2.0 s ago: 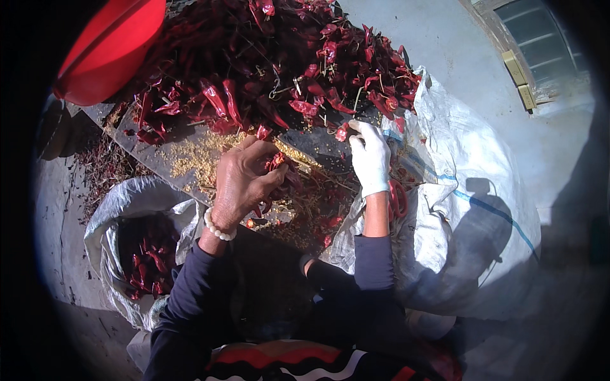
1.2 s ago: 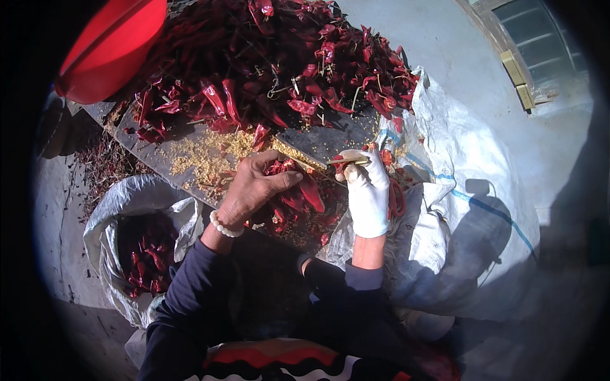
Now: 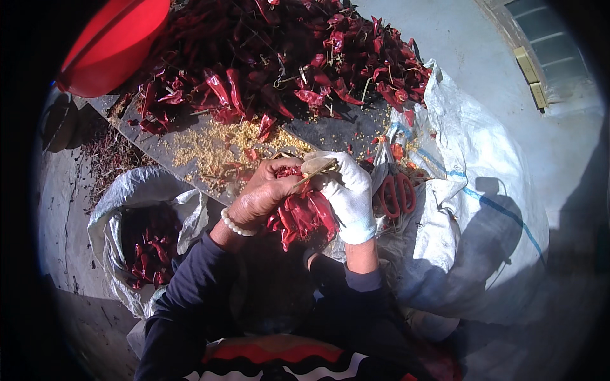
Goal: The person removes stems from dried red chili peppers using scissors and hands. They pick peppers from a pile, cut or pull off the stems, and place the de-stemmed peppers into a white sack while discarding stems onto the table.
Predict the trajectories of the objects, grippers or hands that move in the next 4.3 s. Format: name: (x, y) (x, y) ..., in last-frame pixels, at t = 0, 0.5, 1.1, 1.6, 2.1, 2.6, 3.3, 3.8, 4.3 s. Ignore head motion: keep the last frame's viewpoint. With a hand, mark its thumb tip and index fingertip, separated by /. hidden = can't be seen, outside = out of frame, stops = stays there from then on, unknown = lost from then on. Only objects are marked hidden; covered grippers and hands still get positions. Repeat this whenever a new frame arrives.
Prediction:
bunch of dried red chilies: (300, 209) (300, 210) (301, 216) (300, 210) (270, 167) (274, 175) (302, 195) (300, 192) (260, 160)
small dried red chili: (319, 192) (333, 203) hidden hidden hidden hidden hidden hidden hidden
wrinkled dried red chili: (309, 97) (309, 97) (309, 97) (309, 97) (309, 97) (324, 145) (304, 172) (301, 175) hidden
left hand: (305, 186)/(314, 176) (310, 178)/(319, 175) (313, 190)/(322, 184) (305, 184)/(310, 184) (261, 137)/(267, 143) (281, 151)/(285, 153) (322, 192)/(317, 180) (309, 195)/(304, 177) (272, 150)/(271, 140)
right hand: (311, 178)/(312, 166) (324, 169)/(326, 157) (322, 179)/(321, 168) (388, 149)/(377, 146) (322, 121)/(324, 110) (335, 132)/(334, 127) (316, 171)/(318, 166) (325, 158)/(318, 161) (328, 190)/(329, 188)

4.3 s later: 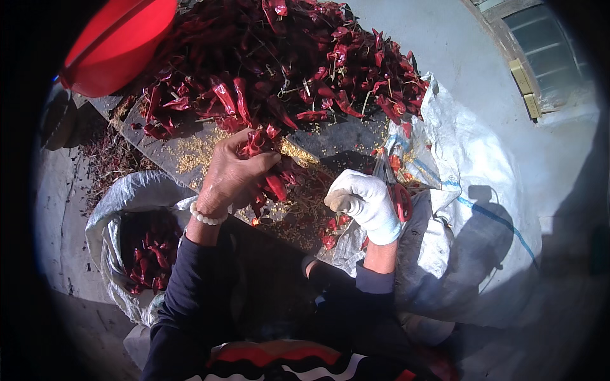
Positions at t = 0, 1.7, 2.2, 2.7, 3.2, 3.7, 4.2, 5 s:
bunch of dried red chilies: (267, 170) (300, 195) (305, 200) (280, 176) (280, 175) (291, 185) (289, 181) (309, 195)
slim dried red chili: (312, 115) (295, 169) (303, 182) hidden hidden hidden hidden hidden
curved dried red chili: (348, 108) (348, 108) (348, 108) (348, 108) (348, 97) (310, 170) hidden hidden
short dried red chili: hidden hidden hidden hidden hidden (327, 89) (321, 87) (317, 179)
left hand: (279, 160)/(277, 150) (315, 190)/(305, 182) (316, 203)/(310, 187) (288, 177)/(278, 167) (286, 171)/(273, 161) (307, 172)/(307, 147) (302, 166)/(301, 156) (326, 199)/(320, 168)
right hand: (333, 200)/(333, 198) (330, 183)/(331, 167) (322, 183)/(323, 180) (375, 200)/(359, 191) (344, 105)/(351, 102) (316, 169)/(310, 157) (321, 93)/(332, 87) (320, 176)/(326, 184)

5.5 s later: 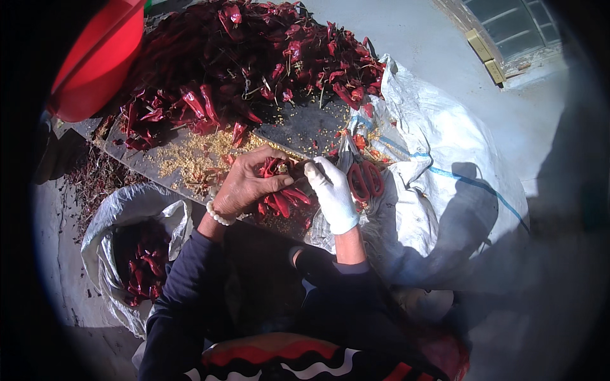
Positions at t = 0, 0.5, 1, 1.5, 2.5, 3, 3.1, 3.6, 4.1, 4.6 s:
red-handled scissors: (363, 174) (349, 171) (378, 159) (332, 275) (297, 334) (301, 333) (300, 332) (295, 333) (293, 330) (299, 325)
bunch of dried red chilies: (278, 187) (238, 270) (240, 332) (253, 340) (260, 339) (259, 342) (259, 340) (249, 326) (252, 329) (262, 330)
left hand: (291, 183)/(288, 164) (237, 246)/(239, 230) (235, 321)/(232, 305) (253, 333)/(249, 317) (264, 337)/(258, 320) (264, 341)/(260, 321) (263, 339)/(258, 320) (263, 330)/(253, 312) (263, 333)/(252, 315) (268, 329)/(258, 317)
right hand: (306, 165)/(309, 167) (346, 170)/(363, 159) (376, 151)/(368, 151) (326, 272)/(323, 262) (302, 346)/(307, 324) (305, 344)/(312, 328) (304, 345)/(311, 328) (295, 350)/(307, 333) (290, 350)/(305, 334) (294, 346)/(309, 334)

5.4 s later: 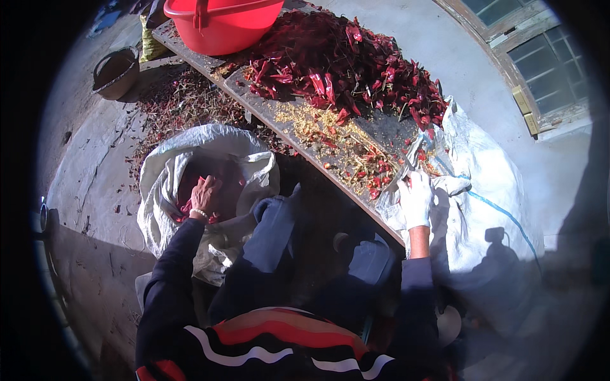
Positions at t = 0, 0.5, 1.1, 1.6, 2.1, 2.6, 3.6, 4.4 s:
red-handled scissors: (408, 179) (419, 183) stops
long glossy red chili: (330, 88) (330, 88) (366, 116) (286, 185) (294, 249) (294, 266) (276, 214) (310, 210)
dark red dried chili: hidden hidden hidden (352, 105) (352, 105) (352, 105) (354, 107) (324, 213)
left hand: (216, 191)/(218, 185) (216, 192)/(216, 190) (226, 193)/(219, 181) (289, 189)/(296, 187) (305, 252)/(306, 246) (293, 271)/(293, 267) (292, 215)/(292, 216) (336, 220)/(335, 210)
right hand: (400, 182)/(408, 174) (332, 106)/(343, 102) (367, 123)/(370, 123) (302, 200)/(311, 196) (297, 240)/(300, 236) (307, 238)/(301, 249) (353, 113)/(362, 113) (329, 219)/(319, 225)

